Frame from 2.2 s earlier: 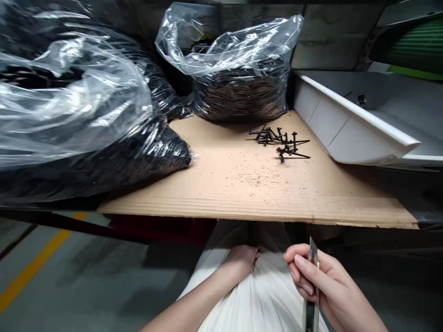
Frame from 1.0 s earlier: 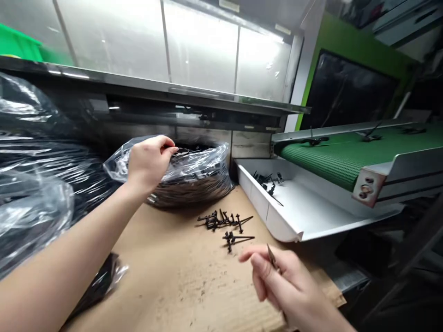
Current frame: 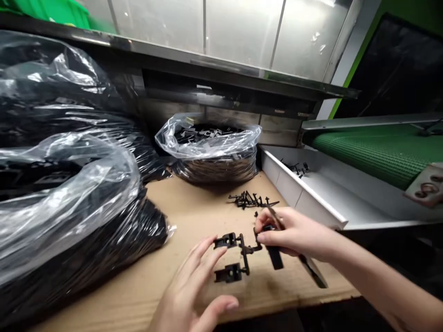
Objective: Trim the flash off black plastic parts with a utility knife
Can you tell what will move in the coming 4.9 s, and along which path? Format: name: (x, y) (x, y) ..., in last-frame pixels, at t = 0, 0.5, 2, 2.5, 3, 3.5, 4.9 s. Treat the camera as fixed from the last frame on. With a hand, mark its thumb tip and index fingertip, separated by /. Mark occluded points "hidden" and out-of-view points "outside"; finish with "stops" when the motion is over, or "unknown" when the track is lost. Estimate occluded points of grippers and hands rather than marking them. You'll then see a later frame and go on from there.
utility knife: (298, 249) (251, 268) (281, 292) (291, 277) (282, 306) (290, 294) (274, 299)
black plastic buckle part: (228, 273) (231, 281) (257, 279) (258, 283) (257, 282) (249, 272) (252, 290)
black plastic buckle part: (226, 242) hidden (222, 266) stops
tapered black plastic lever: (273, 251) (248, 236) stops
black plastic sprue: (247, 251) (226, 258) hidden hidden hidden hidden hidden
right hand: (262, 229)/(261, 227) (231, 247)/(235, 263) (278, 293)/(268, 297) (290, 278)/(282, 283) (274, 296)/(282, 328) (282, 294)/(272, 283) (268, 300)/(273, 331)

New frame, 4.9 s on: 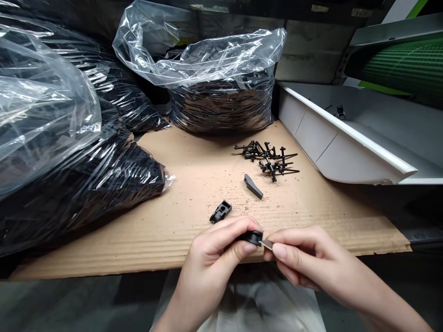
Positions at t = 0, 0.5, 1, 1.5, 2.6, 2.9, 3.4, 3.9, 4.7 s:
utility knife: (277, 249) (284, 243) (283, 249) (286, 278) (284, 242) (282, 227) (299, 238) (293, 237) (279, 241)
black plastic buckle part: (251, 239) (259, 242) (264, 251) (259, 245) (257, 230) (260, 234) (259, 246) hidden hidden
black plastic buckle part: (221, 212) (221, 212) (221, 212) (221, 212) (221, 212) (221, 212) (221, 212) (221, 212) (252, 237)
left hand: (254, 241)/(265, 239) (245, 244)/(265, 232) (249, 251)/(268, 241) (257, 249)/(269, 237) (267, 243)/(265, 230) (273, 244)/(273, 238) (257, 254)/(263, 243) (191, 224)/(195, 214) (247, 247)/(259, 230)
right hand: (269, 250)/(272, 277) (281, 246)/(281, 270) (277, 251)/(292, 284) (279, 281)/(278, 313) (282, 243)/(277, 259) (264, 229)/(261, 229) (277, 224)/(269, 215) (280, 232)/(269, 213) (277, 243)/(264, 235)

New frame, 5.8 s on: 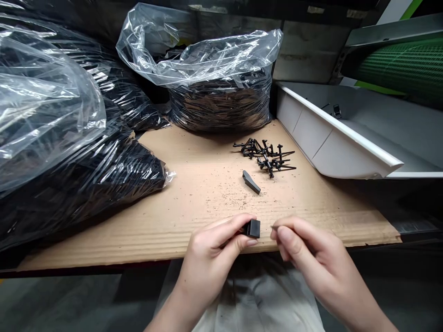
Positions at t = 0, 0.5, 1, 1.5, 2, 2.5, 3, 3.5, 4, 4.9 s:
utility knife: (282, 232) (288, 237) (274, 223) (273, 222) (272, 222) (272, 223) (276, 239) (277, 243) (281, 233) (277, 257)
black plastic buckle part: (251, 229) (249, 218) (247, 221) (247, 221) (248, 220) (248, 221) (247, 229) (247, 233) (254, 238) (253, 238)
left hand: (247, 237)/(260, 220) (249, 222)/(244, 217) (249, 228)/(252, 213) (247, 228)/(250, 211) (247, 227)/(250, 210) (248, 227)/(251, 210) (244, 233)/(254, 220) (244, 238)/(255, 229) (239, 240)/(259, 235) (244, 240)/(260, 230)
right hand: (268, 235)/(272, 258) (283, 236)/(271, 223) (276, 229)/(263, 222) (278, 230)/(263, 220) (278, 229)/(262, 220) (276, 231)/(262, 224) (267, 237)/(263, 258) (266, 242)/(266, 265) (274, 235)/(275, 260) (270, 262)/(266, 281)

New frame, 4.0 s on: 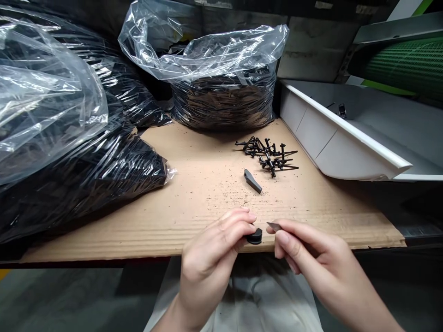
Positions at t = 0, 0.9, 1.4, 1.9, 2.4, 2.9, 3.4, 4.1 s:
utility knife: (282, 232) (278, 257) (291, 252) (283, 202) (277, 229) (269, 227) (269, 219) (290, 237)
tapered black plastic lever: (253, 181) (253, 181) (253, 181) (250, 185) (235, 219) (233, 217) (233, 220) (241, 225)
right hand: (275, 234)/(276, 259) (270, 261)/(266, 280) (272, 222)/(255, 212) (259, 196)/(260, 216) (265, 227)/(255, 220) (257, 221)/(252, 230) (259, 214)/(252, 215) (254, 230)/(247, 222)

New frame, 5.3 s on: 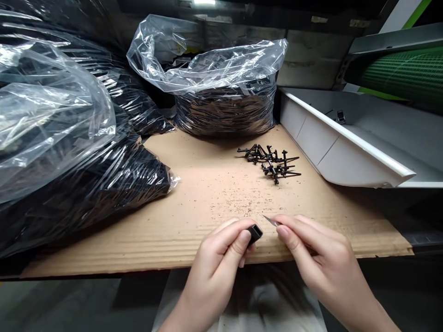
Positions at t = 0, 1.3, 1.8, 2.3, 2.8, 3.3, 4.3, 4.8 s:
utility knife: (284, 229) (271, 255) (273, 254) (272, 240) (269, 249) (273, 260) (276, 247) (278, 300)
tapered black plastic lever: (253, 234) (246, 248) (244, 251) (242, 253) (246, 255) (246, 253) (251, 241) (253, 240)
left hand: (250, 233)/(262, 245) (244, 236)/(252, 262) (243, 237)/(253, 261) (242, 239)/(248, 270) (243, 241)/(255, 268) (243, 237)/(247, 271) (249, 244)/(261, 244) (246, 245)/(262, 236)
right hand: (280, 231)/(268, 230) (270, 257)/(258, 265) (274, 262)/(261, 265) (271, 243)/(260, 245) (262, 241)/(281, 279) (270, 252)/(287, 293) (274, 251)/(259, 248) (264, 262)/(258, 288)

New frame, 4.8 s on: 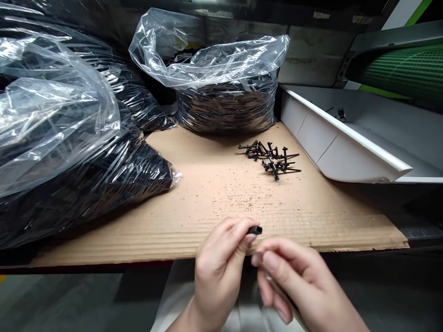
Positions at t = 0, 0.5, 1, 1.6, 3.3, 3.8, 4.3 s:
utility knife: (278, 286) (279, 248) (277, 239) (268, 239) hidden outside (256, 180)
tapered black plastic lever: (254, 231) (247, 230) (241, 224) (242, 226) hidden hidden hidden
black sprue with molded parts: hidden hidden hidden hidden outside outside (234, 207)
left hand: (247, 237)/(263, 227) (247, 231)/(259, 228) (238, 223)/(249, 216) (240, 227)/(254, 222) unknown
right hand: (265, 252)/(259, 276) (256, 212)/(250, 211) (268, 238)/(255, 234) (256, 235)/(266, 266) outside outside (250, 181)/(239, 170)

